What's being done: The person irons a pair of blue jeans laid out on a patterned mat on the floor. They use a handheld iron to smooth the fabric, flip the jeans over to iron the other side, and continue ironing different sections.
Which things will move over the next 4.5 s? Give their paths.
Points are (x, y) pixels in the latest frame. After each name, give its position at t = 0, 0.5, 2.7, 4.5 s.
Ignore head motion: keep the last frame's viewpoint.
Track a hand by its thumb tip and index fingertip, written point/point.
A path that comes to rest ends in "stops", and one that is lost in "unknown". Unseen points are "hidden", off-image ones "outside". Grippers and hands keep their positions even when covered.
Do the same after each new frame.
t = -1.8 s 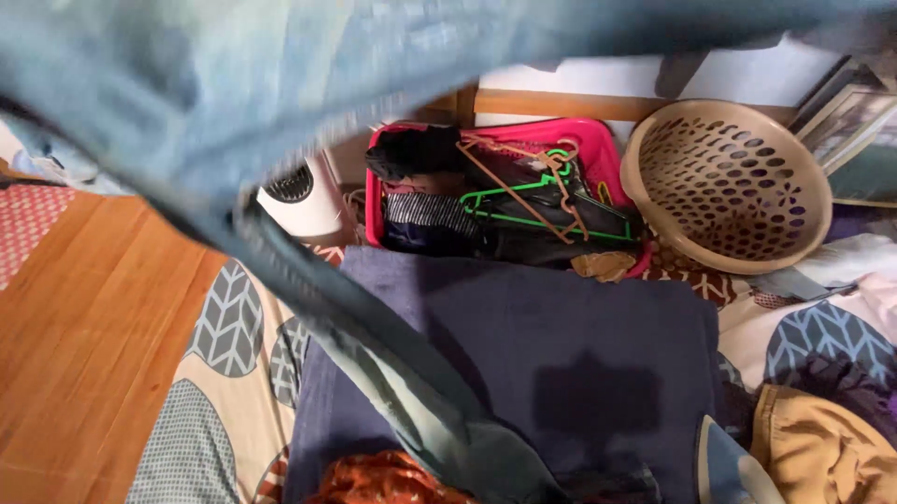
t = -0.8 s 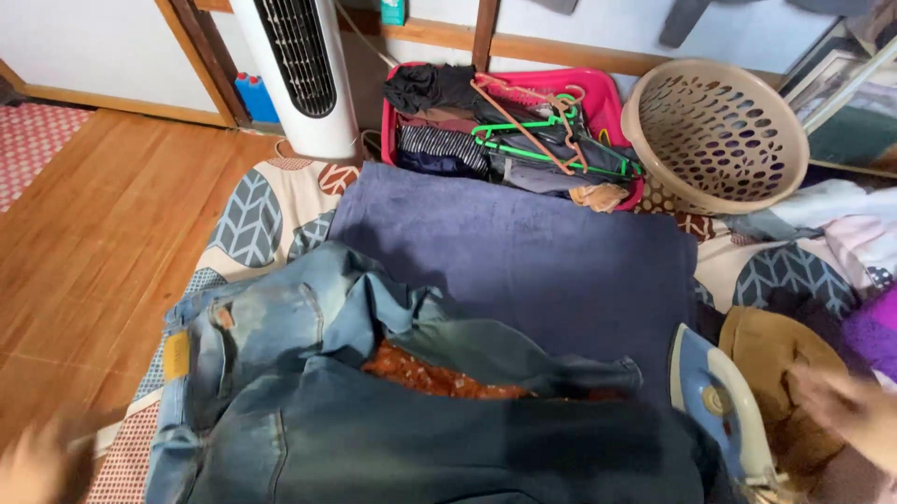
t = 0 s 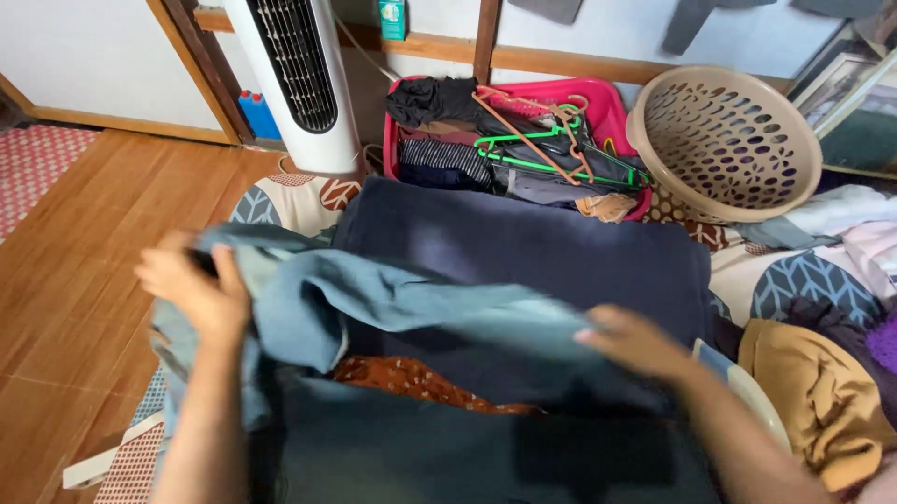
blue jeans: (350, 308) (414, 240) (454, 293) (429, 329)
left hand: (227, 244)/(196, 235) (416, 106)/(369, 44) (111, 326)/(107, 337) (248, 251)/(236, 229)
right hand: (583, 333)/(583, 322) (808, 119)/(815, 105) unknown

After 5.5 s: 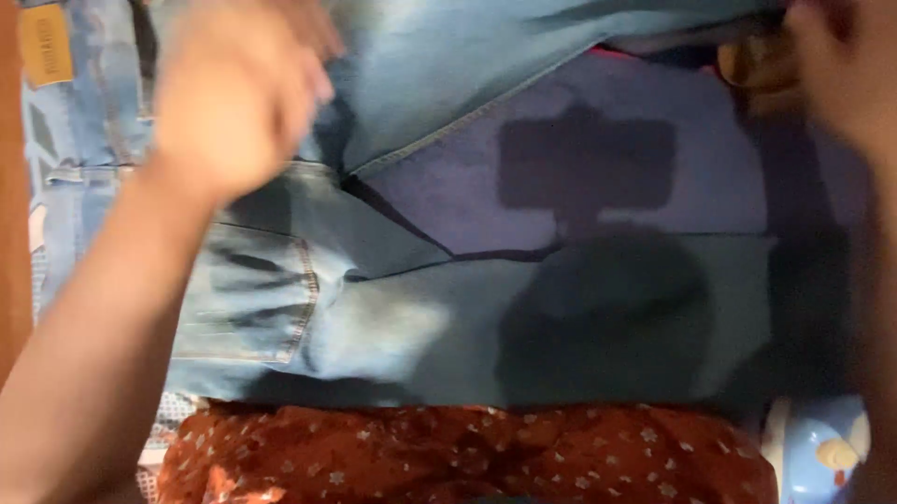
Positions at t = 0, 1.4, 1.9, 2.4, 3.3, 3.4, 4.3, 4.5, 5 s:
blue jeans: hidden (435, 211) (455, 236) (456, 235) (407, 188) stops
blue and white iron: (824, 451) (824, 451) (824, 451) (824, 451) (439, 326) (417, 309) (449, 341) (485, 271) (482, 282)
left hand: (293, 80)/(313, 69) (454, 350)/(478, 318) (438, 357)/(478, 340) (241, 307)/(223, 283) (339, 261)/(322, 216) (341, 252)/(332, 209) (360, 256)/(342, 207) (397, 286)/(378, 228) (402, 295)/(387, 232)

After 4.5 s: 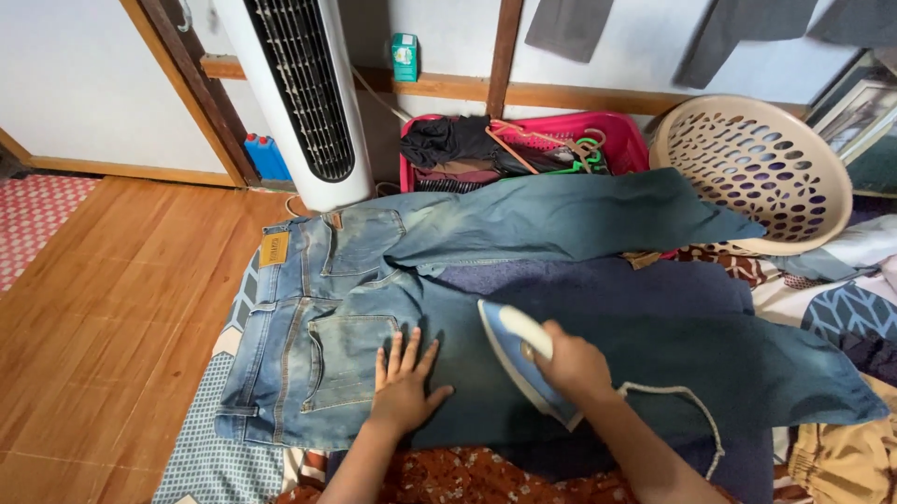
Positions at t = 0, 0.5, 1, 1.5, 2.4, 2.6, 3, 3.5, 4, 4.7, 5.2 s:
blue and white iron: (527, 358) (526, 365) (533, 357) (525, 356) (517, 374) stops
right hand: (527, 352)/(543, 350) (524, 367)/(529, 361) (525, 351)/(524, 341) (515, 352)/(521, 329) (514, 377)/(511, 350) stops

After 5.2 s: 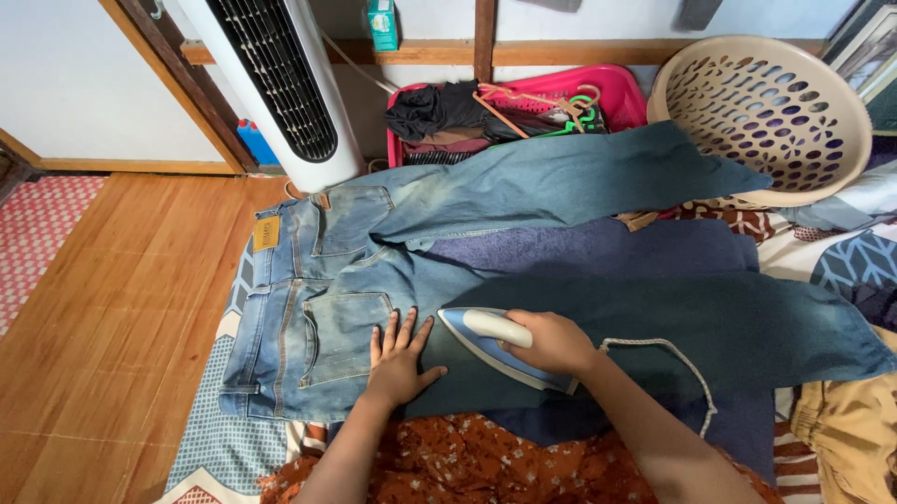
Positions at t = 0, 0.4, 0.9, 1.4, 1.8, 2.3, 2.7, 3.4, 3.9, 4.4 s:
left hand: (446, 370)/(431, 320) (446, 370)/(430, 318) (446, 371)/(430, 319) (446, 371)/(431, 319) (446, 370)/(430, 319) (450, 400)/(430, 320) stops
right hand: (505, 348)/(501, 322) (504, 347)/(501, 323) (504, 351)/(501, 326) (504, 349)/(502, 325) (504, 348)/(503, 327) (509, 352)/(510, 343) (528, 365)/(519, 352) (511, 342)/(511, 326) stops

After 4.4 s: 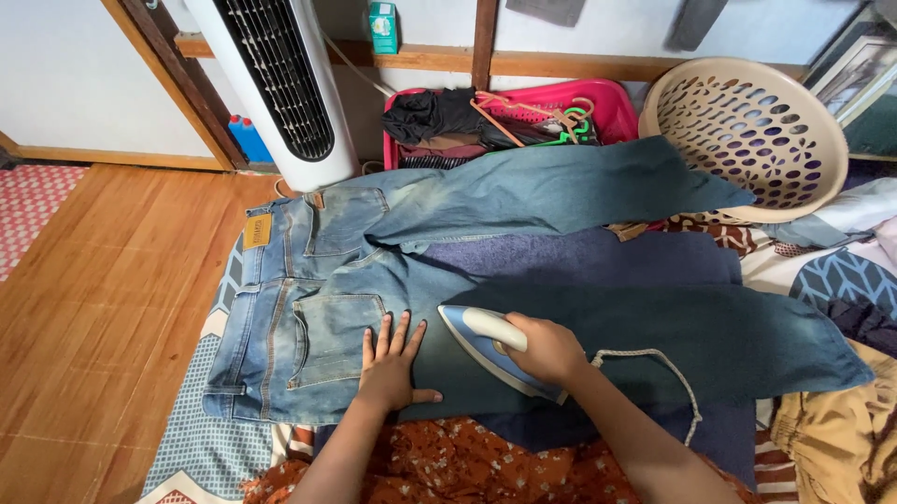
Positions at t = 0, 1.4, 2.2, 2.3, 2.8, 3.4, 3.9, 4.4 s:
blue and white iron: (499, 349) (499, 348) (506, 346) (530, 342) (539, 380) (555, 376) (493, 385) (560, 372)
left hand: (444, 400)/(423, 324) (443, 399)/(423, 324) (443, 400)/(423, 324) (442, 399)/(422, 323) (430, 356)/(422, 324) stops
right hand: (504, 347)/(502, 328) (504, 348)/(502, 324) (517, 346)/(511, 321) (546, 349)/(535, 321) (546, 385)/(533, 371) (564, 383)/(552, 367) (506, 398)/(500, 388) (567, 372)/(565, 358)

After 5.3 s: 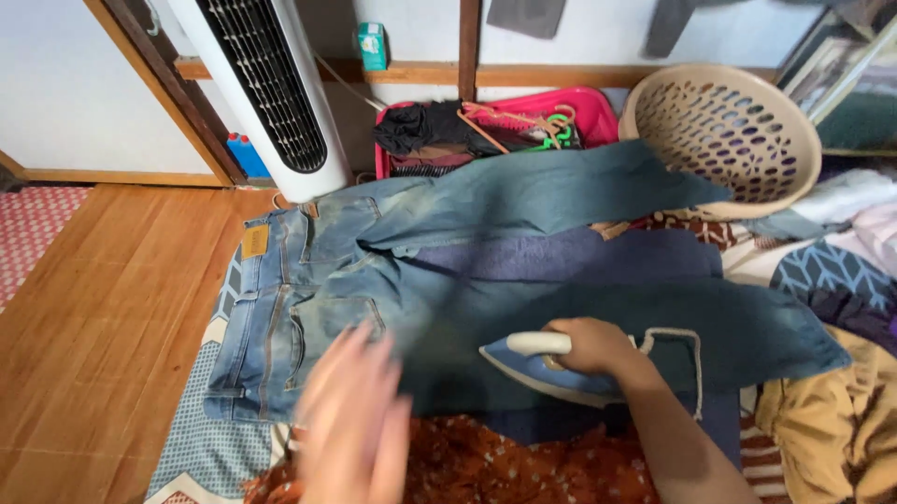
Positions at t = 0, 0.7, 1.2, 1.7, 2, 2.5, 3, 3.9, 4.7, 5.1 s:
blue and white iron: (549, 364) (548, 366) (548, 368) (549, 369) (493, 368) (575, 302) (508, 361) (538, 375) (712, 334) (527, 359)
right hand: (552, 360)/(541, 342) (549, 363)/(543, 334) (554, 365)/(542, 335) (552, 368)/(561, 359) (499, 372)/(513, 360) (575, 290)/(593, 298) (521, 358)/(538, 347) (544, 373)/(568, 362) (709, 322)/(742, 314) (530, 352)/(550, 345)

